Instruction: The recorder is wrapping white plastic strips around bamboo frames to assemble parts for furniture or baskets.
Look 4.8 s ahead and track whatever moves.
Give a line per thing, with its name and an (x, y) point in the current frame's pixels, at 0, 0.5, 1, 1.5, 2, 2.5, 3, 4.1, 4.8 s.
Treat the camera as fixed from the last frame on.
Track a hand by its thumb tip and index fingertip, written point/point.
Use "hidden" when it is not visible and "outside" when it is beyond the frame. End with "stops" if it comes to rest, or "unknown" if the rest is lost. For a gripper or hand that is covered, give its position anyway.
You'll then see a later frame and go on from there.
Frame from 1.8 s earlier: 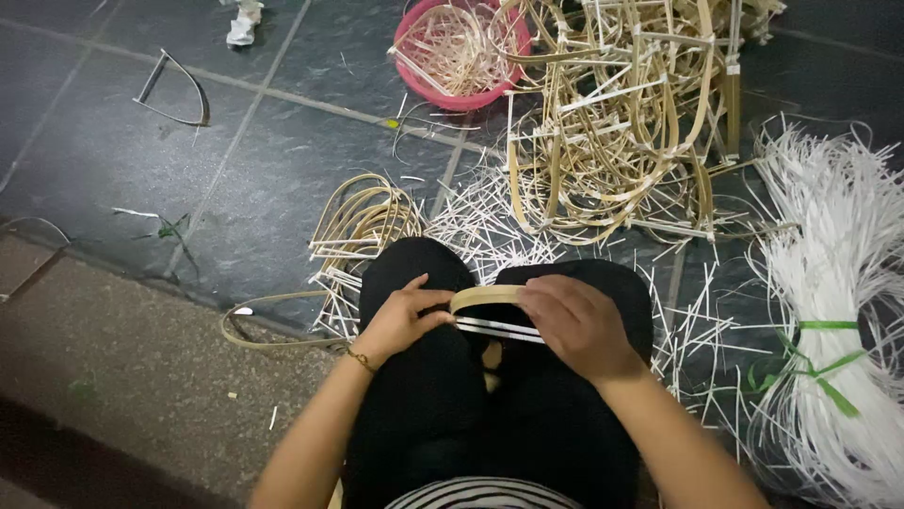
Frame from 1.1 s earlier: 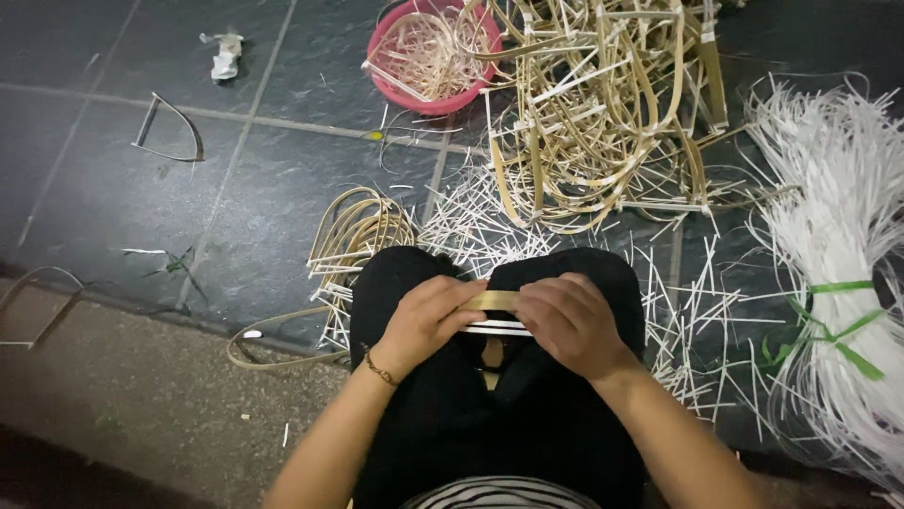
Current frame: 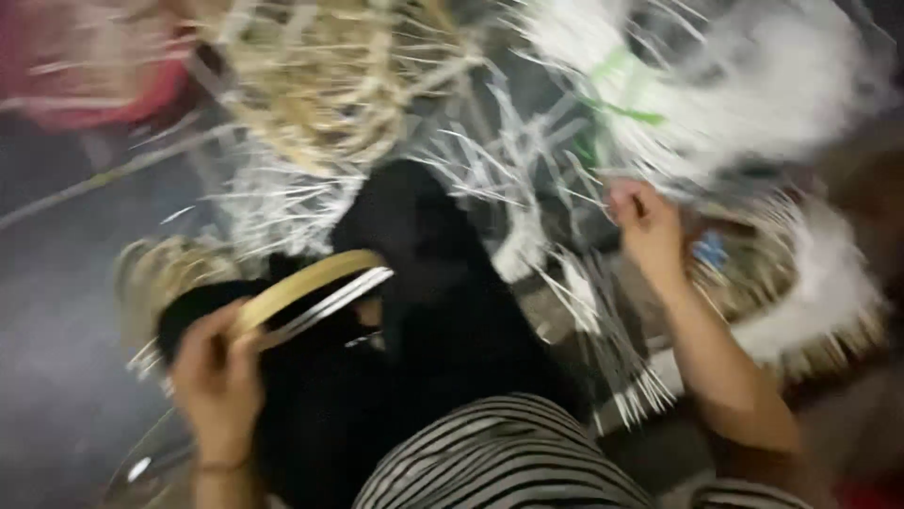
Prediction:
pair of D-shaped bamboo frames with white crossbars: (311, 290) (299, 296) (289, 293) (364, 289) (357, 328) (349, 307) (336, 303) (315, 320) (342, 325)
white plastic strip: hidden hidden hidden (658, 243) (267, 350) (338, 260) (442, 129) (385, 356) (342, 308)
left hand: (250, 329)/(243, 314) (221, 346)/(214, 334) (208, 323)/(205, 311) (313, 310)/(306, 289) (341, 347)/(323, 327) (326, 335)/(311, 312) (312, 326)/(297, 304) (309, 335)/(295, 305) (314, 333)/(319, 321)
right hand: (617, 194)/(612, 191) (650, 293)/(649, 288) (834, 312)/(835, 318) (682, 207)/(678, 199) (411, 197)/(383, 180) (613, 16)/(600, 10) (408, 162)/(400, 146) (340, 328)/(322, 333) (339, 302)/(354, 310)

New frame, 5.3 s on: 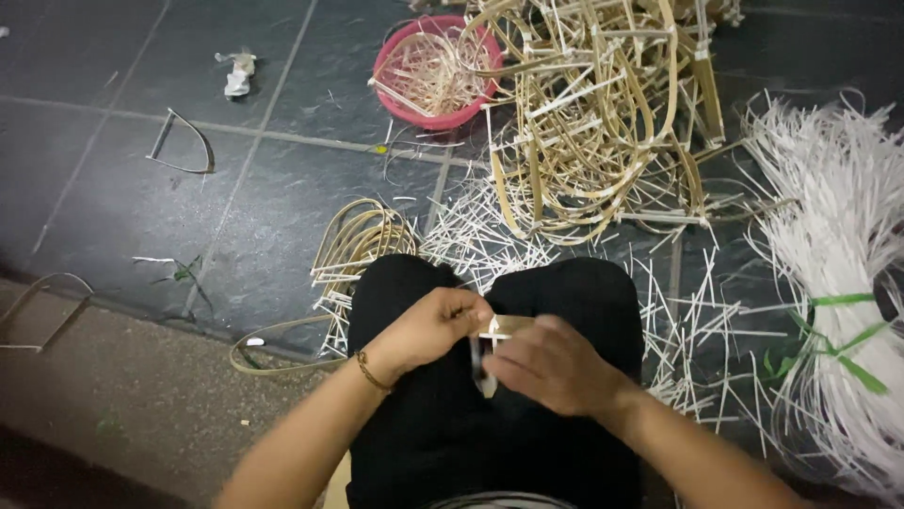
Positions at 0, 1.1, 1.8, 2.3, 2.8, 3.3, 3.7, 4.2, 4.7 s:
pair of D-shaped bamboo frames with white crossbars: (503, 327) (506, 337) (514, 348) (512, 335) (504, 345) (512, 343) (506, 343) (508, 343) (511, 321)
white plastic strip: (489, 339) (498, 337) (506, 327) (505, 340) (539, 368) (529, 295) (506, 374) (475, 318) (517, 325)
left hand: (487, 317)/(488, 327) (497, 350)/(502, 335) (501, 364)/(512, 340) (501, 350)/(510, 331) (500, 361)/(503, 346) (500, 358)/(510, 337) (497, 359)/(501, 343) (500, 364)/(512, 341) (504, 339)/(514, 311)
right hand: (498, 372)/(489, 365) (539, 363)/(542, 357) (505, 291)/(514, 307) (510, 384)/(508, 379) (518, 333)/(521, 331) (555, 262)/(565, 274) (513, 396)/(504, 385) (499, 298)/(518, 312) (548, 365)/(533, 352)

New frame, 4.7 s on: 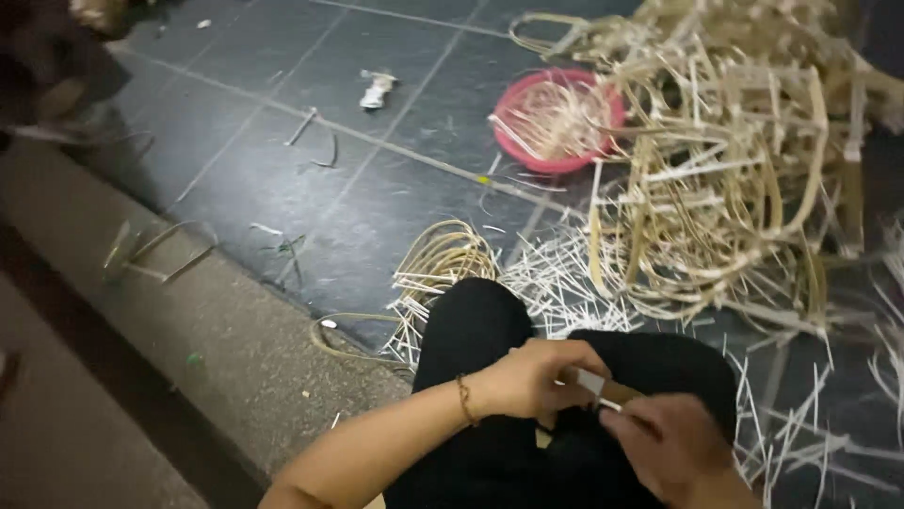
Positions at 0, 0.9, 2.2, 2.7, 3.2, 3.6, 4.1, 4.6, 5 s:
pair of D-shaped bamboo frames with white crossbars: (599, 386) (594, 401) (598, 401) (603, 411) (596, 393) (600, 404) (585, 401) stops
white plastic strip: (597, 392) (588, 394) (642, 417) (614, 385) (602, 449) (641, 396) (636, 406) (620, 391) (615, 389)
left hand: (588, 402)/(604, 377) (556, 405)/(569, 378) (571, 406)/(594, 392) (595, 432)/(613, 405) (587, 406)/(596, 393) (601, 432)/(604, 405) (599, 430)/(588, 393) stops
right hand: (623, 443)/(609, 425) (557, 350)/(569, 368) (624, 413)/(625, 408) (607, 388)/(595, 398) (604, 452)/(599, 438) (691, 364)/(686, 359) (612, 391)/(600, 379) (603, 392)/(603, 377) (601, 398)/(600, 383)

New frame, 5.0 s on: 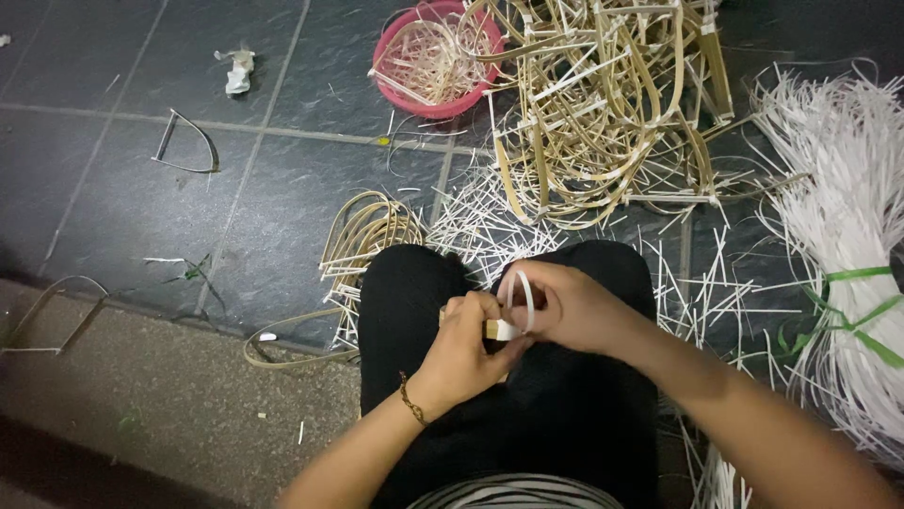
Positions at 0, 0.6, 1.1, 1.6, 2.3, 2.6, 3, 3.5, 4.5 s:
pair of D-shaped bamboo frames with white crossbars: (499, 329) (497, 325) (510, 344) (504, 335) (510, 303) (520, 344) (517, 304) (545, 302) (562, 297)
white plastic strip: (521, 304) (506, 303) (510, 399) (508, 403) (552, 314) (564, 332) (564, 266) (454, 283) (489, 311)
left hand: (525, 346)/(496, 316) (519, 334)/(491, 306) (499, 307)/(487, 295) (509, 362)/(505, 356) (504, 325)/(507, 284) (499, 332)/(506, 301) (468, 270)/(487, 243) (458, 293)/(462, 273) (485, 307)/(492, 292)
right hand: (510, 318)/(507, 303) (510, 308)/(508, 283) (545, 404)/(527, 388) (514, 397)/(497, 390) (548, 324)/(541, 300) (564, 340)/(562, 359) (621, 284)/(606, 247) (458, 277)/(434, 253) (495, 337)/(489, 320)

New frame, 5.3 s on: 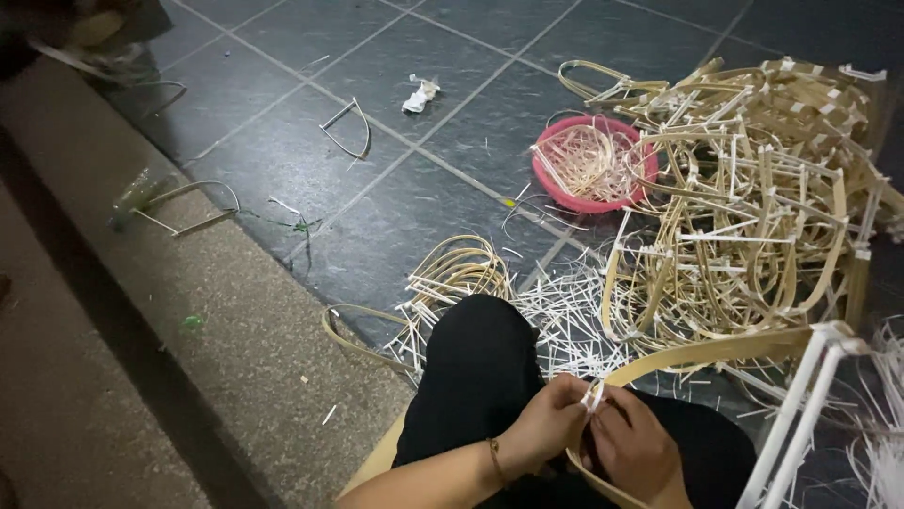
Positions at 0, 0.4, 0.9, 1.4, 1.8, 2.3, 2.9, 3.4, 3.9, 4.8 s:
pair of D-shaped bamboo frames with white crossbars: (664, 403) (624, 397) (651, 438) (640, 422) (639, 423) (644, 464) (582, 371) (593, 419) (617, 433) (647, 460)
white plastic strip: (593, 397) (583, 402) (595, 408) (597, 414) (594, 415) (597, 422) (602, 428) (617, 426) (631, 425) (597, 436)
left hand: (590, 402)/(595, 398) (575, 410)/(585, 402) (585, 416)/(598, 409) (585, 414)/(596, 408) (584, 417)/(593, 411) (585, 428)/(595, 419) (591, 436)/(611, 423) (603, 450)/(609, 433) (597, 420)/(611, 426) (589, 427)/(604, 430)
right hand: (594, 417)/(593, 396) (609, 414)/(621, 380) (611, 397)/(628, 386) (637, 396)/(646, 395) (628, 407)/(637, 414) (633, 408)/(642, 414) (634, 431)/(632, 411) (609, 405)/(624, 416) (614, 449)/(615, 437) (598, 470)/(600, 444)

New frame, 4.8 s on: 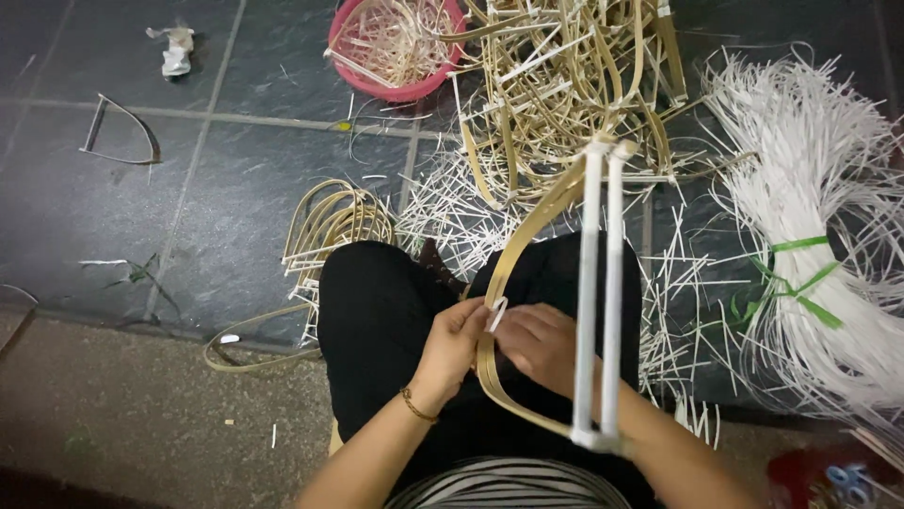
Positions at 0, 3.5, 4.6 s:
pair of D-shaped bamboo frames with white crossbars: (544, 311) (502, 271) (487, 266)
white plastic strip: (496, 315) (561, 316) (568, 297)
left hand: (487, 311)/(503, 305) (512, 333)/(521, 332) (538, 316)/(543, 327)
right hand: (508, 344)/(497, 323) (571, 316)/(572, 326) outside/(623, 480)

